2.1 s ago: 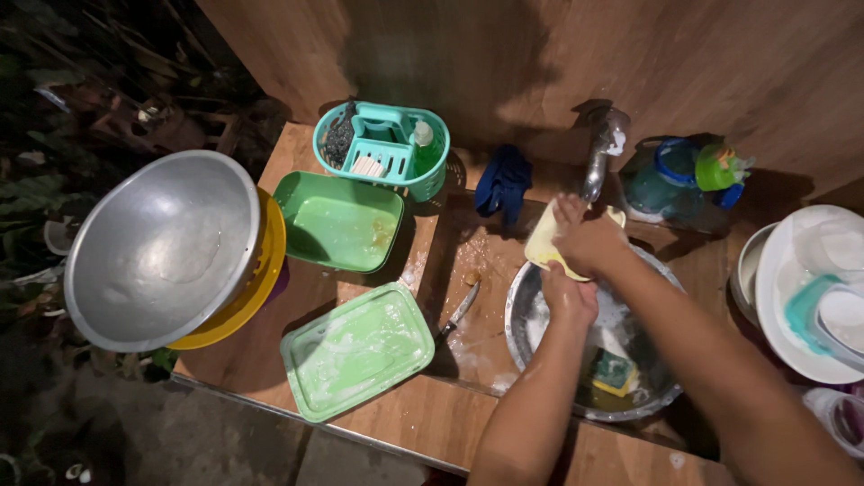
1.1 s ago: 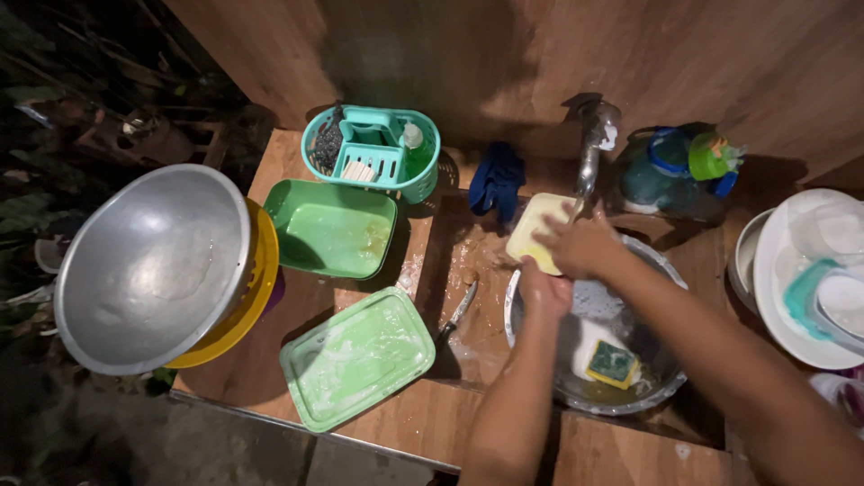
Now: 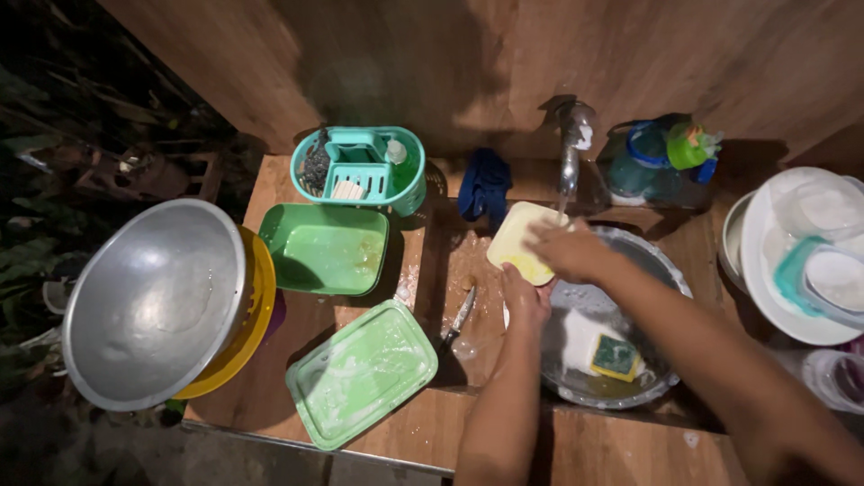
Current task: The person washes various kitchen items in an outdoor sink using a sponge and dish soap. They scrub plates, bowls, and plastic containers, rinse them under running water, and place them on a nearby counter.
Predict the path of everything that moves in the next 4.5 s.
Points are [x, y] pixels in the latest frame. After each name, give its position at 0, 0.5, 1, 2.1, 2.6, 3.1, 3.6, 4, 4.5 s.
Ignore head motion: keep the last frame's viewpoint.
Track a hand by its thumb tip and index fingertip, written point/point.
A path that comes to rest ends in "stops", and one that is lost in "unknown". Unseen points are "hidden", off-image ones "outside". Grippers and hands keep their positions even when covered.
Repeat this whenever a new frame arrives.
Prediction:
pale yellow plastic container: [529, 242] [542, 249] [530, 285] [544, 309] [547, 321] [618, 337] stops
yellow and green sponge: [614, 356] [614, 356] [614, 356] hidden [573, 333] [586, 283] [579, 263] [603, 265] [586, 271]
metal spoon: hidden hidden hidden hidden hidden [556, 316] [561, 302] [572, 301] [560, 288]
left hand: [505, 266]/[520, 254] [523, 262]/[526, 258] [511, 287]/[502, 297] [506, 306]/[499, 297] [511, 320]/[500, 299] [558, 305]/[565, 314] [567, 330]/[574, 335] [576, 326]/[582, 341] [564, 304]/[576, 308]
right hand: [547, 262]/[528, 245] [601, 157]/[626, 129] [587, 235]/[578, 212] [563, 334]/[577, 297] [561, 338]/[565, 316] [568, 295]/[575, 269] [565, 268]/[569, 275] [590, 266]/[585, 275] [569, 286]/[571, 295]

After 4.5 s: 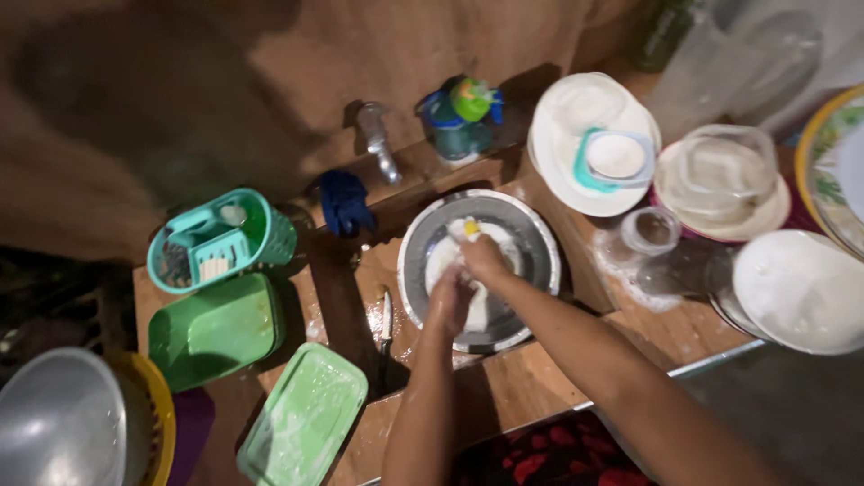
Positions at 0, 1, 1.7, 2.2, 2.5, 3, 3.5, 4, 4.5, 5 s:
pale yellow plastic container: [481, 278] [481, 278] [481, 278] [452, 230] [441, 239] [420, 259] [425, 282] [418, 266] [428, 267] [449, 263]
yellow and green sponge: [467, 229] [562, 154] [493, 237] [480, 227] [483, 240] [405, 267] [442, 244] [461, 244] [464, 210] [444, 221]
metal spoon: [460, 252] [573, 151] [570, 158] stops
left hand: [457, 267]/[470, 265] [460, 272]/[440, 273] [469, 276]/[461, 276] [455, 278]/[448, 275] [448, 275]/[440, 267] [422, 291]/[404, 265] [439, 291]/[418, 264] [407, 279]/[404, 269] [409, 272]/[430, 261] [450, 297]/[438, 266]
right hand: [464, 248]/[471, 255] [582, 175]/[589, 150] [488, 261]/[481, 227] [478, 250]/[474, 222] [482, 263]/[479, 258] [418, 267]/[413, 249] [437, 255]/[434, 232] [452, 256]/[463, 226] [463, 202]/[463, 211] [438, 230]/[445, 224]

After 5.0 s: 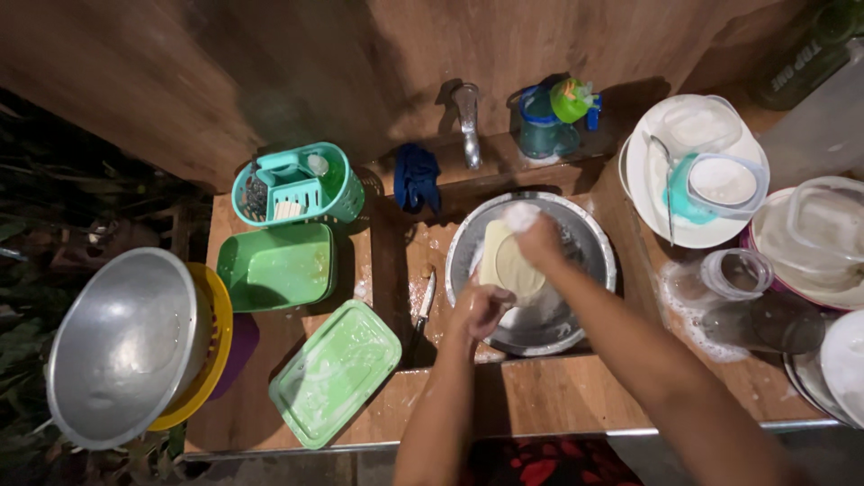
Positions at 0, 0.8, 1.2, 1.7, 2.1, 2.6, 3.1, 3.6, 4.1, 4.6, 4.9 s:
pale yellow plastic container: [513, 259] [495, 246] [500, 248] [506, 256] [499, 249] [724, 166] [688, 179] stops
green rectangular plastic container: [275, 267] [275, 267] [275, 267] [275, 267] [275, 267] [275, 267] [275, 267] [275, 267] [298, 272] [346, 287] [454, 255]
yellow and green sponge: [521, 217] [544, 237] [541, 209] [523, 246] [535, 273] [528, 271] [523, 269] [518, 268] [515, 289] stops
chrome faucet handle: [466, 100] [466, 100] [466, 100] [466, 100] [466, 100] [466, 100] [466, 100] [466, 100] [466, 100] [487, 106] [488, 103]
left hand: [504, 292]/[497, 260] [458, 243]/[492, 243] [473, 254]/[498, 250] [472, 250]/[481, 250] [466, 238]/[467, 233] [659, 172]/[654, 151] [629, 193]/[629, 177] [330, 282]/[346, 290] [340, 292]/[333, 291] [384, 334]/[378, 321] [474, 313]/[464, 288]
right hand: [507, 225]/[514, 220] [526, 245]/[531, 227] [529, 209]/[538, 204] [502, 269]/[494, 233] [527, 278]/[515, 259] [556, 298]/[556, 286] [546, 278]/[551, 257] [501, 297]/[497, 267] [498, 122]/[508, 109] [489, 121]/[500, 94] [493, 109]/[508, 79]

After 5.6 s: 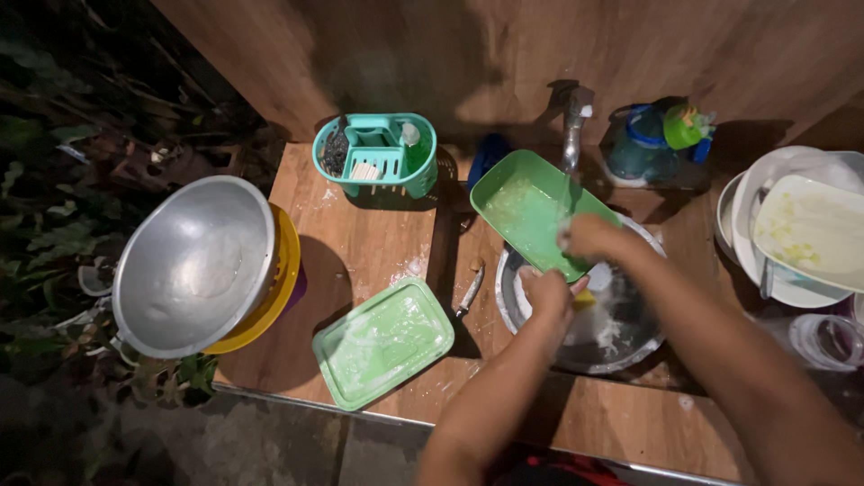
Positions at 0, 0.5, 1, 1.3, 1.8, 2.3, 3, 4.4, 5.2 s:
green rectangular plastic container: [543, 216] [548, 220] [570, 239] [550, 253] [498, 253] [489, 236] [503, 269] [555, 285] [536, 290]
yellow and green sponge: [585, 297] [585, 297] [585, 297] [585, 297] [585, 297] [584, 288] [582, 278] [528, 314] [517, 330]
left hand: [558, 273]/[545, 259] [556, 279]/[541, 264] [565, 286]/[563, 272] [545, 300]/[540, 285] [511, 298]/[510, 290] [510, 283]/[522, 276] [461, 279]/[452, 263] [495, 294]/[498, 284] [480, 278]/[474, 271]
right hand: [565, 245]/[567, 243] [570, 240]/[555, 234] [579, 138]/[568, 99] [580, 164]/[566, 141] [486, 246]/[498, 218] [509, 248]/[514, 214] [570, 307]/[568, 283] [532, 320]/[526, 315] [507, 335]/[514, 331]

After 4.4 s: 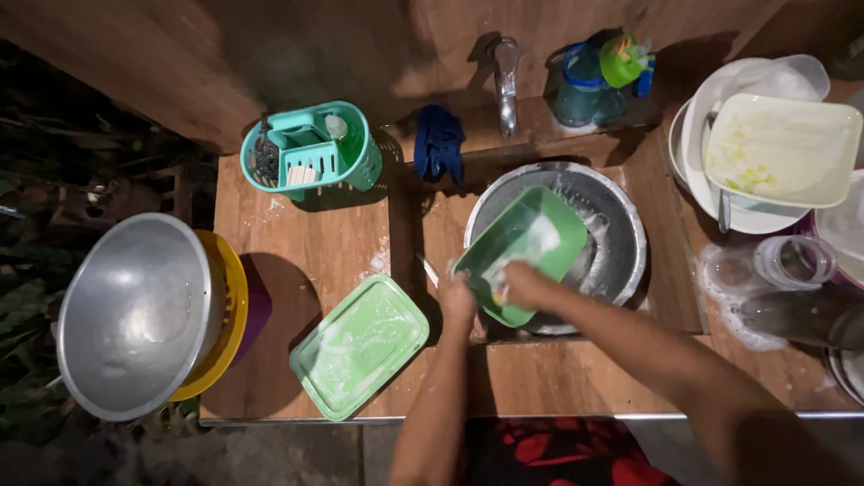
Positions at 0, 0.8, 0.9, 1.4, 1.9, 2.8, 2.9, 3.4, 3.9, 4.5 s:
green rectangular plastic container: [521, 255] [504, 262] [500, 261] [497, 215] [506, 228] [523, 268] [527, 266] [520, 268] [513, 276] [464, 239]
yellow and green sponge: [501, 286] [489, 308] [509, 297] [508, 272] [499, 277] [485, 286] [490, 293] [487, 313] [529, 226] [528, 262]
left hand: [463, 274]/[466, 263] [447, 260]/[440, 253] [439, 256]/[442, 253] [495, 250]/[488, 250] [485, 258]/[462, 254] [467, 279]/[476, 275] [469, 280]/[476, 278] [462, 275]/[471, 277] [452, 240]/[456, 267] [385, 234]/[414, 259]
right hand: [508, 290]/[501, 286] [482, 313]/[489, 307] [506, 323]/[504, 295] [497, 284]/[493, 271] [492, 301]/[492, 298] [485, 297]/[478, 284] [490, 307]/[482, 296] [478, 327]/[481, 311] [512, 223]/[511, 232] [529, 286]/[525, 284]

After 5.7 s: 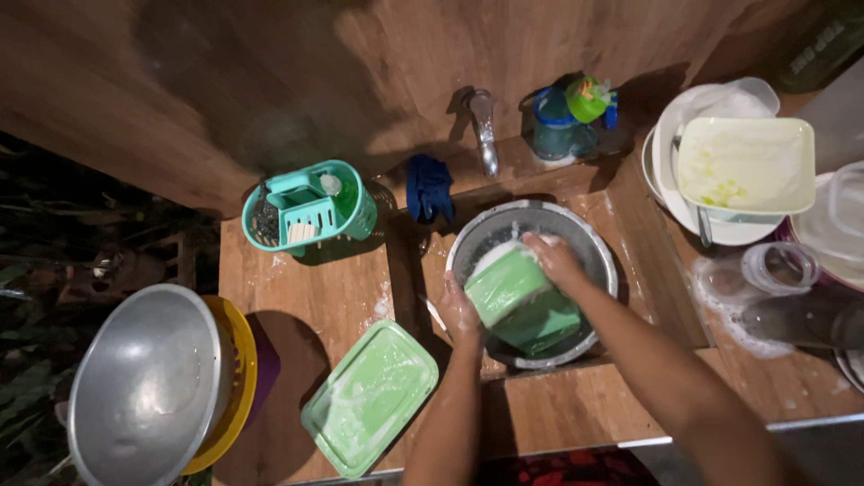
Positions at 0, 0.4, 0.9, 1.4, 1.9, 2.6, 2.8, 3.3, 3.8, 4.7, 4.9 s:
green rectangular plastic container: [521, 297] [520, 284] [513, 301] [506, 294] [506, 294] [505, 282] [515, 273] [526, 287] [527, 299] [489, 290] [484, 279]
yellow and green sponge: [537, 243] [477, 274] [502, 301] [509, 298] [526, 306] [552, 233] [560, 212] [489, 265] [487, 258] [533, 229] [543, 222]
left hand: [449, 268]/[462, 270] [455, 284]/[461, 291] [438, 301]/[458, 308] [436, 301]/[454, 313] [435, 301]/[453, 311] [426, 292]/[453, 294] [447, 281]/[455, 281] [463, 254]/[481, 269] [474, 274]/[469, 296] [408, 275]/[434, 280] [407, 271]/[434, 271]
right hand: [526, 228]/[524, 234] [473, 288]/[467, 277] [505, 314]/[495, 299] [510, 308]/[503, 299] [528, 318]/[517, 298] [554, 226]/[542, 239] [564, 199]/[556, 204] [486, 268]/[493, 258] [473, 255]/[481, 268] [541, 226]/[535, 239] [540, 207]/[533, 220]

